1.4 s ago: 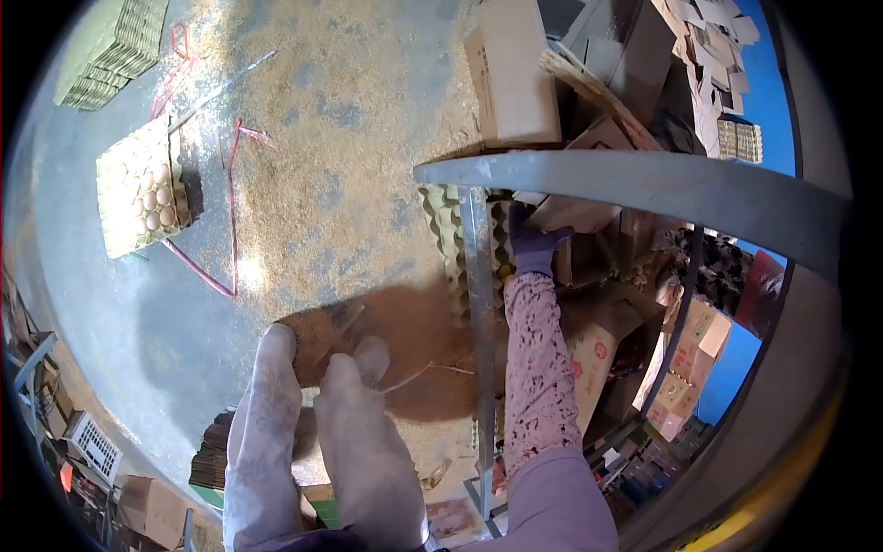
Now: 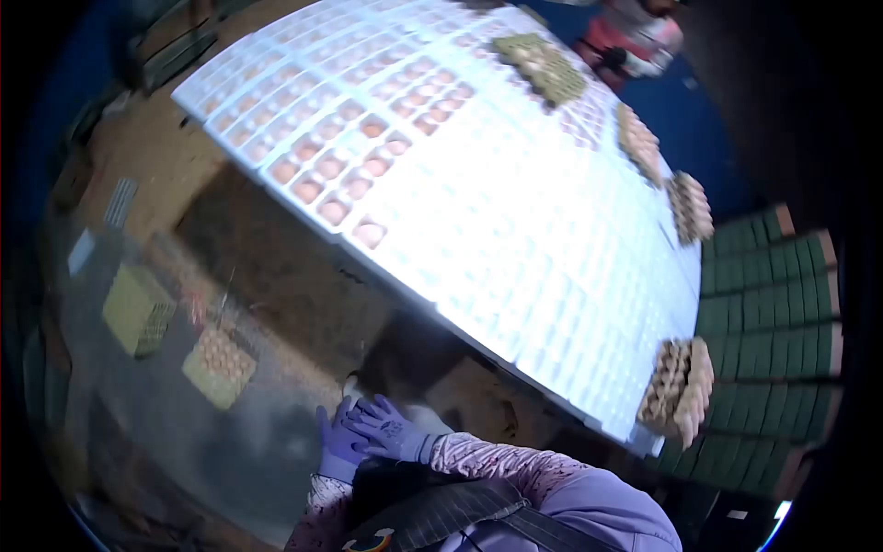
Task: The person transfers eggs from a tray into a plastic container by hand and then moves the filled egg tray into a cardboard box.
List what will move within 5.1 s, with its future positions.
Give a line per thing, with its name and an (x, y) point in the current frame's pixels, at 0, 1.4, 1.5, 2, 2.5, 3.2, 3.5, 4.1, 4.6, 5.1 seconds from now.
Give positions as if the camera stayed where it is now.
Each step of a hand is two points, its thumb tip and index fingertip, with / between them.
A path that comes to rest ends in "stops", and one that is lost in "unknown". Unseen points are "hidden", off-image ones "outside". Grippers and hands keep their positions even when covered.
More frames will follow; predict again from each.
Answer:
cardboard egg tray: (694, 391) (682, 380) (679, 381) (665, 342) (616, 321) stops
stack of cardboard egg trays: (671, 386) (671, 346) (665, 346) (659, 284) hidden hidden hidden hidden hidden hidden
handful of brown eggs: hidden hidden hidden hidden (605, 265) (621, 236) (609, 263) (618, 269) (493, 170) (334, 10)
handful of brown eggs: hidden hidden hidden hidden (627, 275) (659, 266) (625, 279) (634, 292) (626, 241) (433, 163)
left hand: (317, 408)/(348, 394) (680, 357)/(665, 358) (668, 362)/(659, 359) (636, 319)/(627, 318) (583, 274)/(572, 269) (633, 229)/(624, 224) (624, 265)/(614, 249) (633, 266)/(620, 254) (495, 127)/(501, 167) (349, 12)/(345, 3)
right hand: (362, 448)/(349, 421) (690, 401)/(683, 395) (695, 403)/(688, 397) (697, 375)/(688, 361) (659, 351)/(655, 342) (665, 250)/(653, 249) (631, 279)/(631, 274) (638, 299)/(639, 286) (647, 219)/(614, 223) (446, 130)/(431, 151)

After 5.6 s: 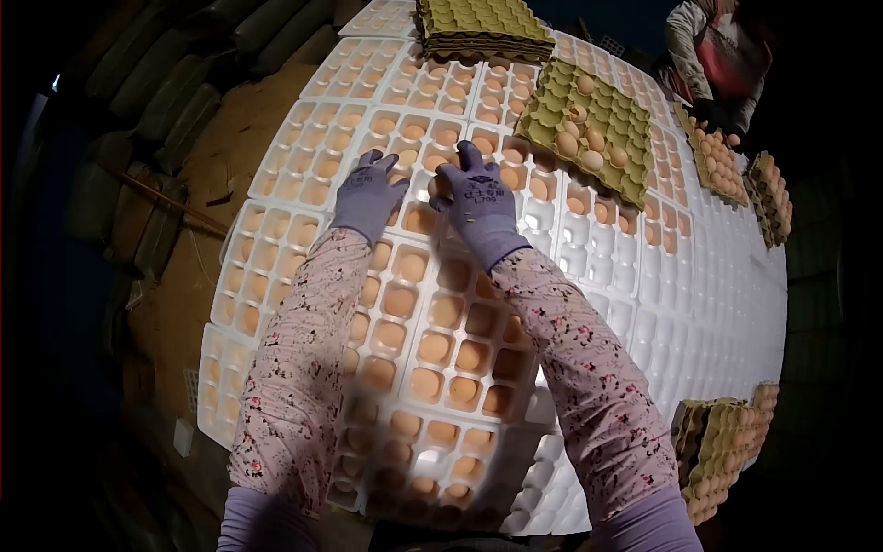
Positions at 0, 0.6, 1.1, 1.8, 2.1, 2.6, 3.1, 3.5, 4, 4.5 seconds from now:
handful of brown eggs: (447, 186) (533, 191) hidden hidden hidden hidden hidden hidden hidden hidden
handful of brown eggs: hidden hidden hidden (755, 416) (740, 439) (746, 431) (761, 440) (720, 447) (468, 240) (510, 211)
handful of brown eggs: hidden hidden hidden (759, 426) (757, 421) (756, 418) (750, 435) (763, 419) (576, 271) (615, 240)
left hand: (405, 185)/(396, 158) (479, 216)/(469, 184) (570, 289)/(575, 252) (759, 416)/(757, 402) (754, 419)/(748, 420) (748, 441)/(747, 420) (767, 442)/(757, 427) (735, 430)/(719, 433) (488, 264)/(467, 230) (523, 239)/(513, 213)
right hand: (443, 205)/(446, 182) (525, 197)/(531, 168) (561, 522)/(560, 503) (759, 434)/(762, 418) (754, 429)/(761, 403) (760, 418)/(758, 405) (747, 443)/(754, 427) (780, 404)/(757, 408) (569, 293)/(574, 267) (603, 244)/(608, 226)

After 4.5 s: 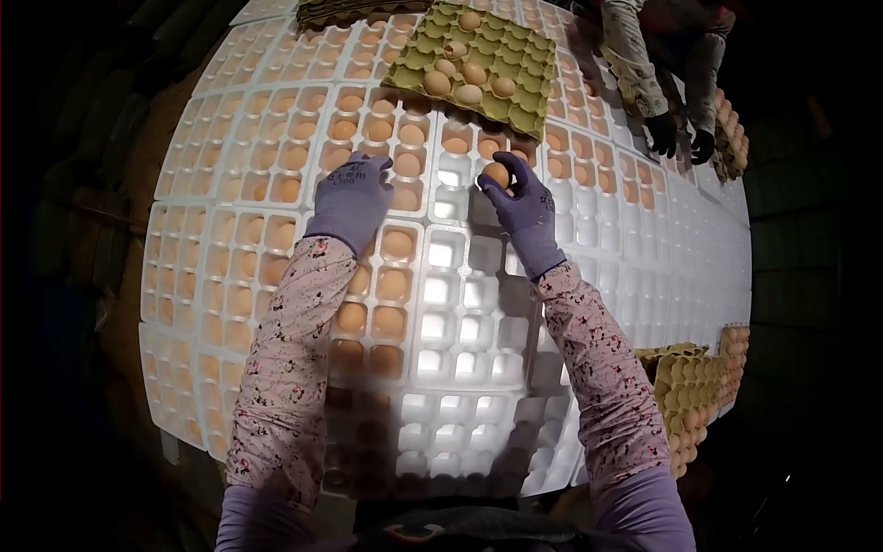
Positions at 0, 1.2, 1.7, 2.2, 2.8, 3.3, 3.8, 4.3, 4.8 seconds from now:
handful of brown eggs: hidden hidden hidden hidden (682, 447) (680, 457) (406, 329) (440, 190) (480, 217)
handful of brown eggs: hidden hidden hidden hidden (690, 428) (715, 450) (555, 385) (526, 196) (529, 247)
left hand: (386, 189)/(376, 164) (654, 448)/(671, 427) unknown
right hand: (477, 181)/(488, 161) (699, 441)/(709, 423) unknown

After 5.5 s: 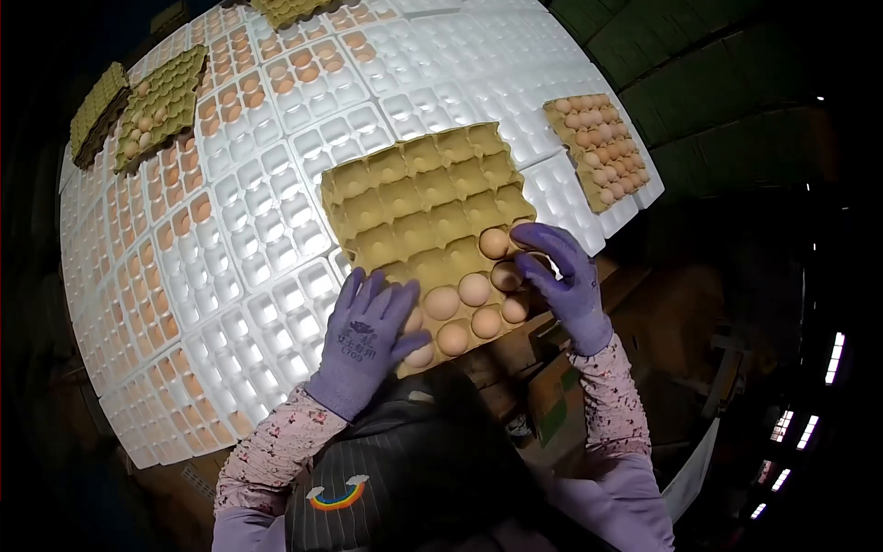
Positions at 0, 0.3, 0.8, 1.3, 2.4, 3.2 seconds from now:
handful of brown eggs: (408, 324) (391, 310) (455, 312) (510, 287) (159, 267) hidden
handful of brown eggs: (524, 237) (539, 220) (560, 223) (568, 248) (189, 231) hidden
left hand: (414, 328)/(413, 288) (381, 315)/(381, 291) (484, 315)/(460, 271) (511, 284)/(508, 254) (167, 271)/(156, 260) (239, 263)/(221, 231)
right hand: (511, 273)/(506, 241) (554, 221)/(536, 198) (559, 230)/(536, 208) (577, 234)/(555, 228) (186, 238)/(185, 228) (270, 370)/(256, 344)

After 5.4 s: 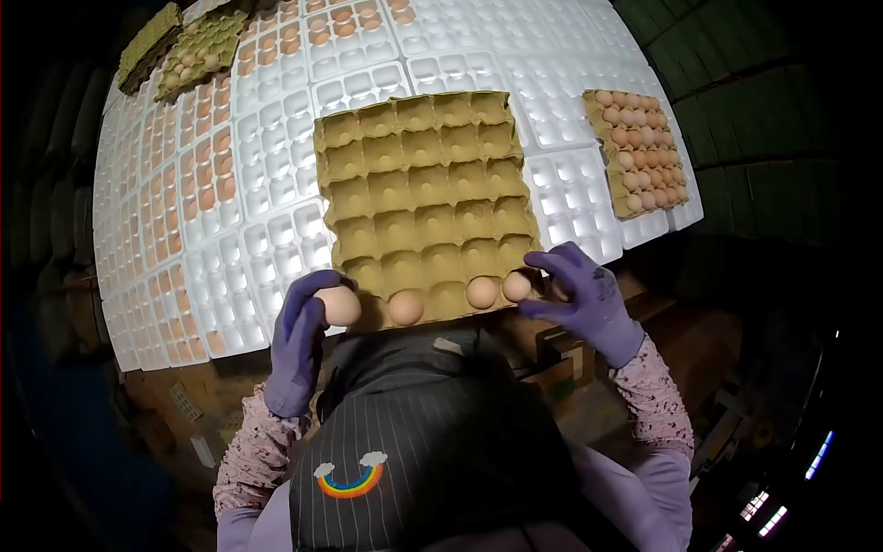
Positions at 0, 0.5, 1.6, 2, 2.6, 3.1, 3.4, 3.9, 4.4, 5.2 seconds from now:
cardboard egg tray: (428, 207) (428, 207) (428, 207) (428, 207) (218, 193) (134, 316) stops
handful of brown eggs: (338, 305) (341, 327) (167, 257) hidden hidden hidden hidden hidden hidden hidden
handful of brown eggs: (541, 287) (471, 301) (162, 241) hidden hidden hidden hidden hidden hidden hidden
handful of brown eggs: hidden hidden hidden hidden hidden hidden (308, 256) (345, 211) (337, 266) (172, 340)
handful of brown eggs: hidden hidden hidden hidden hidden hidden (329, 233) (395, 208) (419, 222) (283, 328)
left hand: (334, 307)/(345, 291) (302, 301)/(373, 305) (188, 255)/(174, 237) (205, 262)/(192, 238) (189, 286)/(167, 271) (140, 348)/(127, 361) (259, 203)/(259, 181) (359, 226)/(356, 202) (370, 284)/(361, 251) (185, 335)/(183, 327)
right hand: (537, 294)/(537, 264) (486, 318)/(489, 278) (194, 238)/(189, 223) (194, 294)/(173, 266) (407, 178)/(419, 121) (254, 295)/(240, 261) (261, 313)/(253, 290) (405, 225)/(390, 199) (424, 242)/(405, 229) (251, 313)/(262, 311)

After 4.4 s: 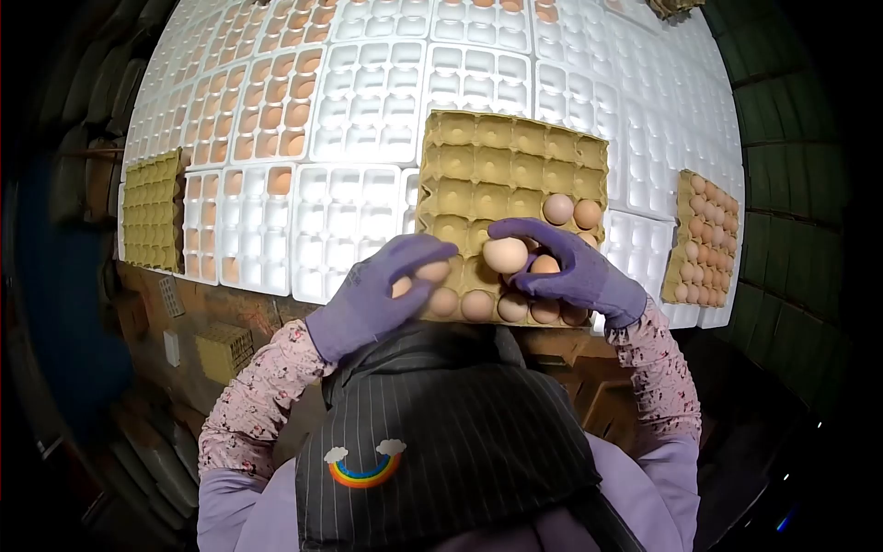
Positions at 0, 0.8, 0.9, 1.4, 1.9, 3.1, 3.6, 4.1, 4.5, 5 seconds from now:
handful of brown eggs: (421, 273) (187, 260) (165, 239) (202, 218) hidden hidden hidden hidden hidden hidden
handful of brown eggs: (519, 258) (319, 294) (293, 292) (262, 201) (271, 200) stops
handful of brown eggs: hidden hidden hidden hidden (402, 263) (577, 227) (556, 237) (294, 300) (216, 247) (225, 253)
handful of brown eggs: hidden hidden hidden hidden (428, 213) (601, 245) (609, 266) (348, 271) (254, 239) (252, 249)
left hand: (439, 294)/(442, 257) (203, 257)/(202, 245) (185, 245)/(170, 228) (228, 228)/(231, 207) (234, 225)/(227, 203) (570, 235)/(566, 210) (555, 246)/(555, 228) (285, 290)/(319, 282) (228, 259)/(222, 237) (268, 288)/(267, 262)
right hand: (517, 282)/(498, 256) (293, 273)/(302, 268) (269, 280)/(282, 278) (247, 218)/(239, 193) (255, 225)/(240, 194) (586, 259)/(596, 238) (588, 293)/(597, 259) (361, 251)/(353, 253) (264, 256)/(257, 232) (299, 288)/(294, 260)

